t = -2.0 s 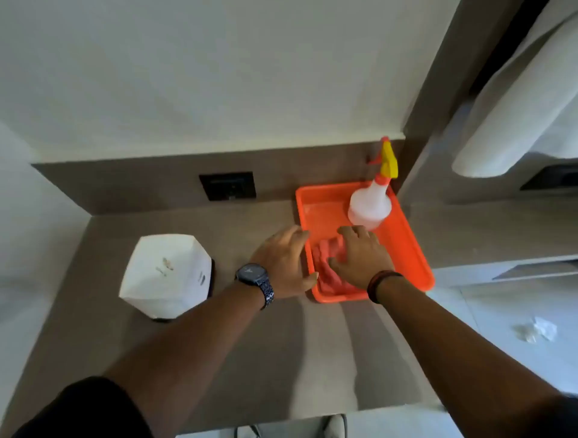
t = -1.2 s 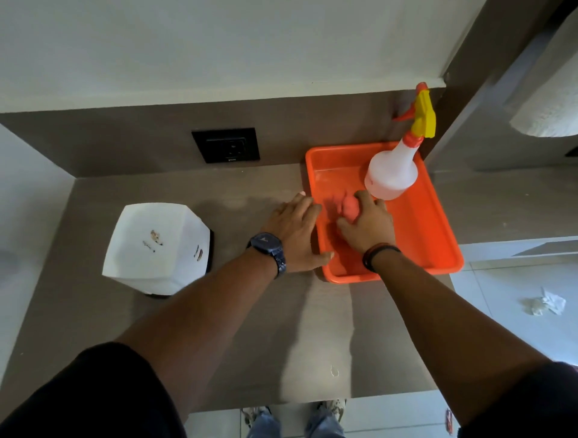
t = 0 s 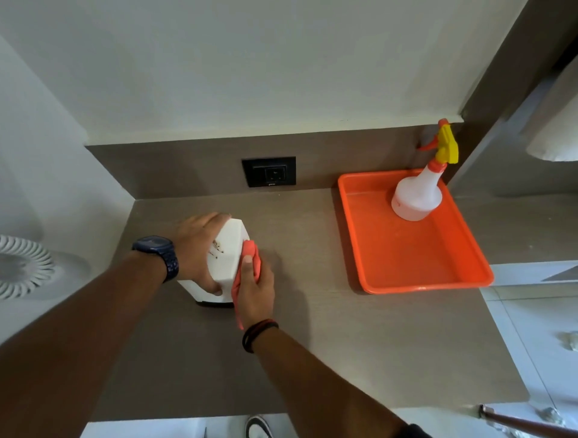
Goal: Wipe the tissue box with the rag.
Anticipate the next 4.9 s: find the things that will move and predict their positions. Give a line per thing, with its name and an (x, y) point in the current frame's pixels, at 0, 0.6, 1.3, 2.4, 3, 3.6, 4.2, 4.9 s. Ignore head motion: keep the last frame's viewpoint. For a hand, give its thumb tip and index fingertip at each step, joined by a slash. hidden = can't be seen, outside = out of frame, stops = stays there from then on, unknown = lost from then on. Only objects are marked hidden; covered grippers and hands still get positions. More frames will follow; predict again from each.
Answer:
pink-red rag: (247, 271) (248, 264) (244, 266) (247, 257) (246, 244) (250, 258) (214, 240) (218, 242)
white tissue box: (219, 265) (217, 264) (216, 265) (216, 264) (214, 263) (215, 263) (207, 267) (214, 269)
left hand: (223, 295)/(230, 216) (221, 295)/(228, 215) (224, 295)/(230, 216) (223, 294)/(229, 214) (224, 293)/(228, 219) (224, 294)/(230, 218) (200, 294)/(190, 204) (209, 292)/(200, 210)
right hand: (244, 249)/(245, 250) (247, 241)/(242, 244) (245, 249)/(244, 244) (245, 244)/(240, 246) (245, 235)/(242, 238) (247, 248)/(237, 252) (185, 244)/(200, 230) (199, 248)/(204, 238)

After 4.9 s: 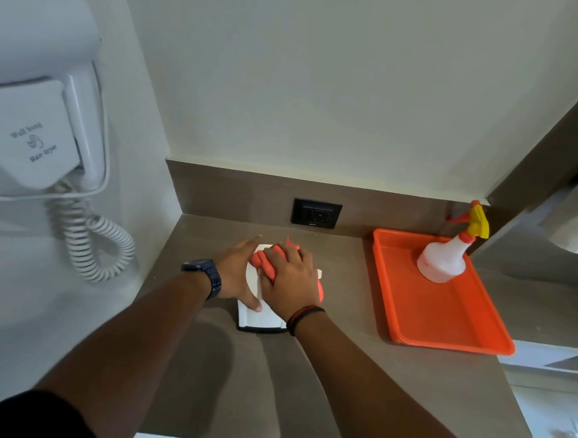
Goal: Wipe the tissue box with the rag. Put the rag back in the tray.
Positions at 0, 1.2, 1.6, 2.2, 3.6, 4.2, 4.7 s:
pink-red rag: (284, 266) (343, 277) (343, 290) (295, 286) (297, 274) (291, 305) (403, 255)
white tissue box: (265, 291) (279, 294) (277, 286) (270, 283) (269, 282) (275, 283) (284, 282)
left hand: (263, 312)/(262, 234) (278, 309)/(290, 262) (302, 304)/(284, 236) (266, 310)/(284, 243) (267, 311)/(284, 246) (268, 313)/(284, 241) (342, 301)/(325, 226)
right hand: (262, 269)/(266, 261) (338, 270)/(338, 264) (344, 277)/(342, 284) (304, 267)/(299, 263) (297, 265)/(304, 253) (300, 283)/(295, 278) (404, 246)/(403, 247)

